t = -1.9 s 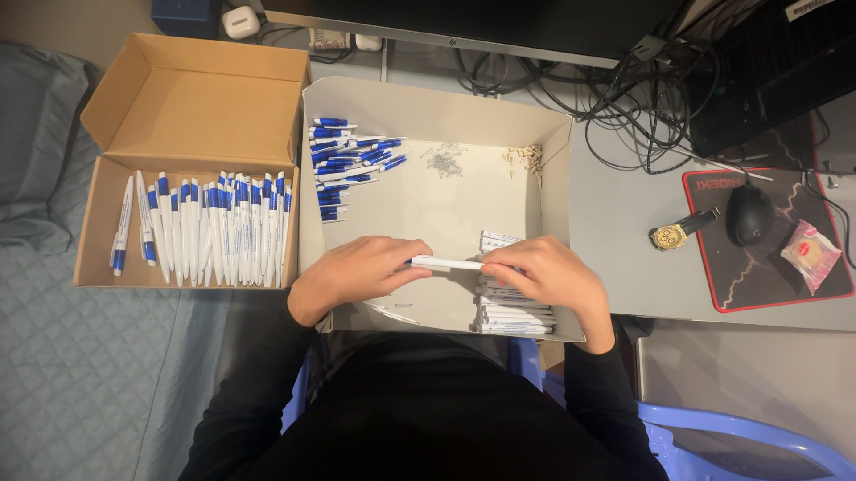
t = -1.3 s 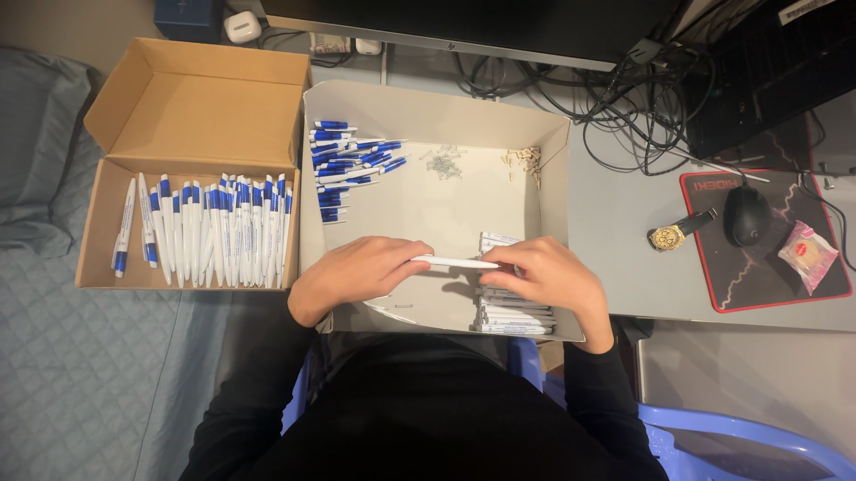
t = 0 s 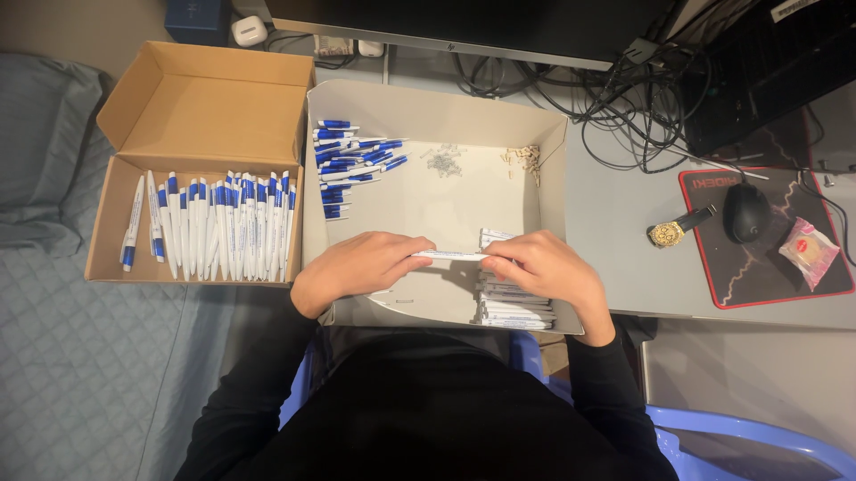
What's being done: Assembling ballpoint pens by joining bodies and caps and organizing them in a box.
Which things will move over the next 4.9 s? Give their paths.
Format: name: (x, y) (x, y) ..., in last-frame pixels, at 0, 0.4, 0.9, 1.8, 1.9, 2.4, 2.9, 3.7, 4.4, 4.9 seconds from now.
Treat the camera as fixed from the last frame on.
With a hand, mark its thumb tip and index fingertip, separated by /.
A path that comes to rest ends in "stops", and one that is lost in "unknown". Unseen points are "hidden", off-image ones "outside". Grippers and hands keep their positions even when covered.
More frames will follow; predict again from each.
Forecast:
white pen with blue cap: (440, 255) (441, 259) (446, 251) (248, 181) (255, 195) (257, 218) hidden hidden hidden hidden
left hand: (426, 261)/(435, 258) (431, 269)/(429, 268) (418, 249)/(436, 242) (261, 168)/(245, 138) (268, 181)/(253, 154) (279, 201)/(260, 179) (307, 184)/(299, 171) (374, 286)/(373, 282) (428, 151)/(420, 158) (417, 151)/(410, 153)
right hand: (487, 259)/(497, 277) (482, 265)/(479, 268) (491, 262)/(491, 273) (486, 261)/(488, 267) (488, 262)/(490, 268) (490, 259)/(494, 267) stops

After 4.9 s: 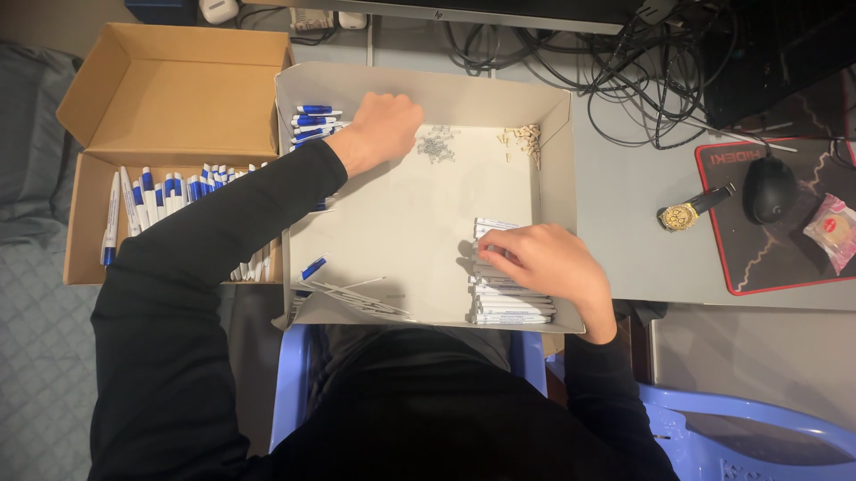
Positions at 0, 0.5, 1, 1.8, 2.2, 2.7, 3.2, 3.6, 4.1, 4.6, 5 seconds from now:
white pen barrel: hidden hidden hidden hidden hidden hidden hidden (500, 231) (490, 223) (482, 217) (473, 223)
thin white ink refill: hidden (428, 129) (468, 232) (446, 240) (455, 248) (461, 250) (471, 252) (443, 226) (417, 214) (417, 206) (428, 213)
left hand: (406, 133)/(398, 137) (427, 145)/(416, 142) (460, 247)/(458, 239) (440, 246)/(445, 241) (449, 252)/(435, 257) (457, 253)/(443, 259) (466, 256)/(460, 256) (442, 232)/(446, 220) (419, 217)/(417, 213) (419, 210)/(422, 205) (429, 215)/(423, 211)
right hand: (491, 254)/(485, 255) (490, 251)/(484, 247) (491, 251)/(483, 248) (488, 250)/(476, 258) (489, 253)/(482, 267) (490, 255)/(486, 268) (487, 257)/(484, 269) (495, 234)/(486, 231) (496, 230)/(495, 227) (472, 221)/(479, 216) (463, 225)/(464, 218)

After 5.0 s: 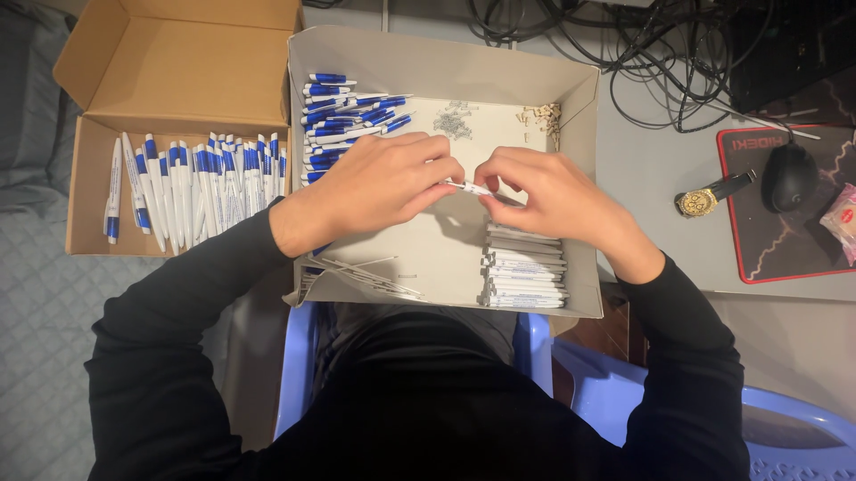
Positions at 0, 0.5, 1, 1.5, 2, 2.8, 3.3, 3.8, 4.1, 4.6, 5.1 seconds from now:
white pen barrel: (498, 196) (467, 193) (459, 204) (463, 206) (467, 208) (459, 219) (460, 216) (458, 218) (459, 215) (465, 212) (466, 212)
left hand: (453, 186)/(447, 182) (457, 201)/(487, 152) (465, 191)/(483, 180) (507, 212)/(523, 181) (478, 210)/(474, 188) (471, 212)/(463, 210) (468, 206)/(465, 210) (467, 210)/(463, 214) (467, 208)/(465, 206) (464, 207)/(463, 194) (465, 208)/(455, 195)
right hand: (486, 198)/(489, 191) (478, 201)/(472, 191) (475, 207)/(462, 192) (473, 210)/(469, 197) (474, 214)/(461, 202) (529, 153)/(525, 135) (530, 143)/(529, 134) (531, 147)/(527, 149) (515, 153)/(511, 154) (493, 191)/(488, 190) (485, 199)/(480, 202)

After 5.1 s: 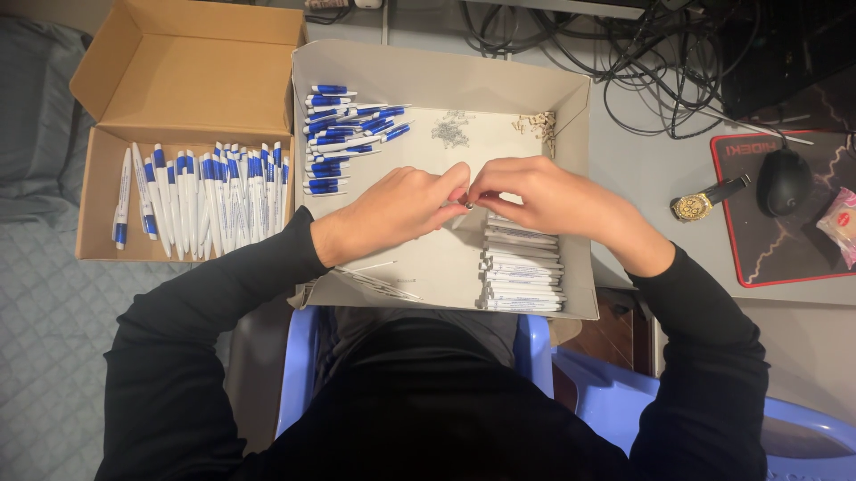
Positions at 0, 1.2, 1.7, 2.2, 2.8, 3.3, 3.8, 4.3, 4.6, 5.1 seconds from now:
white pen barrel: (461, 215) (454, 215) (457, 214) (455, 215) (458, 208) (472, 209) (479, 209) stops
blue pen cap with white clip: (325, 191) hidden hidden (391, 199) (428, 196) (433, 201) stops
left hand: (460, 211)/(450, 199) (330, 217)/(330, 223) (329, 229)/(329, 235) (392, 203)/(395, 196) (435, 199)/(441, 193) (437, 208)/(441, 200) (439, 221)/(442, 208) (438, 223)/(440, 216) (438, 218)/(444, 211) (443, 220)/(449, 213)
right hand: (479, 202)/(475, 205) (466, 208)/(455, 208) (469, 212)/(454, 203) (467, 214)/(451, 203) (463, 218)/(453, 213) (464, 215)/(458, 213) (464, 218)/(457, 203) (466, 217)/(466, 214) stops

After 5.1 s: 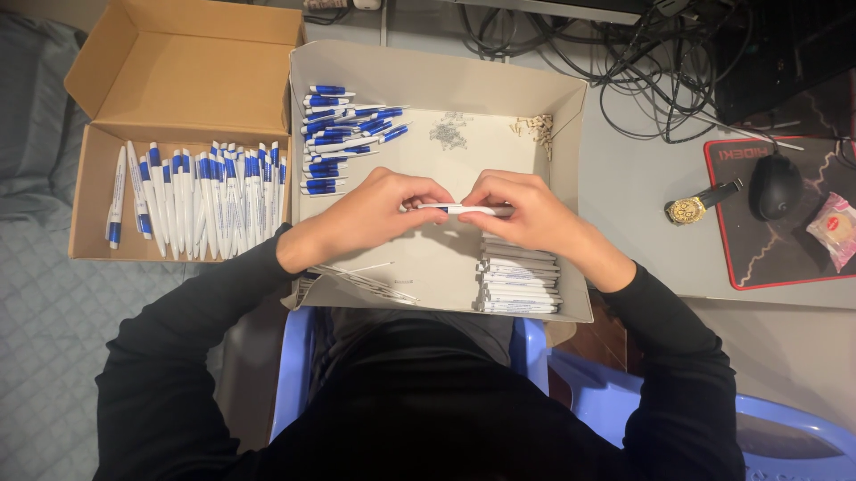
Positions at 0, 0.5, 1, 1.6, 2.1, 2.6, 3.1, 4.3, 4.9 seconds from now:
white pen barrel: (479, 210) (478, 213) (471, 194) (463, 230) (465, 230) stops
blue pen cap with white clip: (436, 207) (434, 211) (425, 190) (402, 233) (409, 233) (409, 232) (406, 227) (406, 229) (409, 221)
left hand: (443, 222)/(448, 214) (448, 226)/(453, 224) (420, 193)/(432, 198) (398, 238)/(426, 217) (412, 244)/(427, 228) (412, 243)/(422, 230) (409, 239)/(421, 228) (418, 241)/(433, 222) (418, 227)/(423, 230)
right hand: (465, 214)/(466, 210) (463, 218)/(459, 200) (493, 202)/(479, 189) (505, 230)/(490, 225) (508, 226)/(496, 229) (506, 221)/(508, 243) (506, 224)/(506, 245) (499, 226)/(515, 255) (503, 239)/(494, 228)

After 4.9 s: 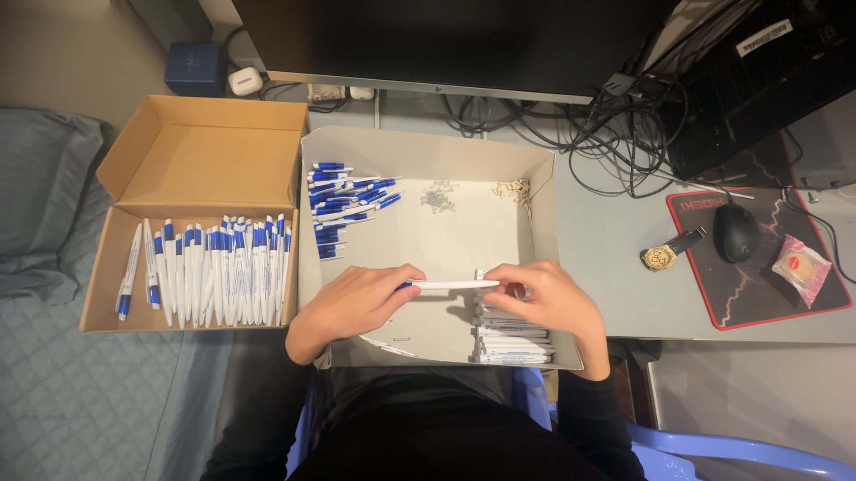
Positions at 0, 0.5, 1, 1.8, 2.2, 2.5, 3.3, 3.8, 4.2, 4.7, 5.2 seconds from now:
right hand: (492, 297)/(483, 287) (493, 291)/(483, 290) (489, 289)/(492, 305) (490, 300)/(483, 289) (490, 293)/(482, 294) (491, 289)/(491, 304) (491, 292)/(481, 287) (490, 291)/(482, 297) (490, 289)/(493, 305) (491, 299)/(483, 291) (488, 297)/(478, 297)

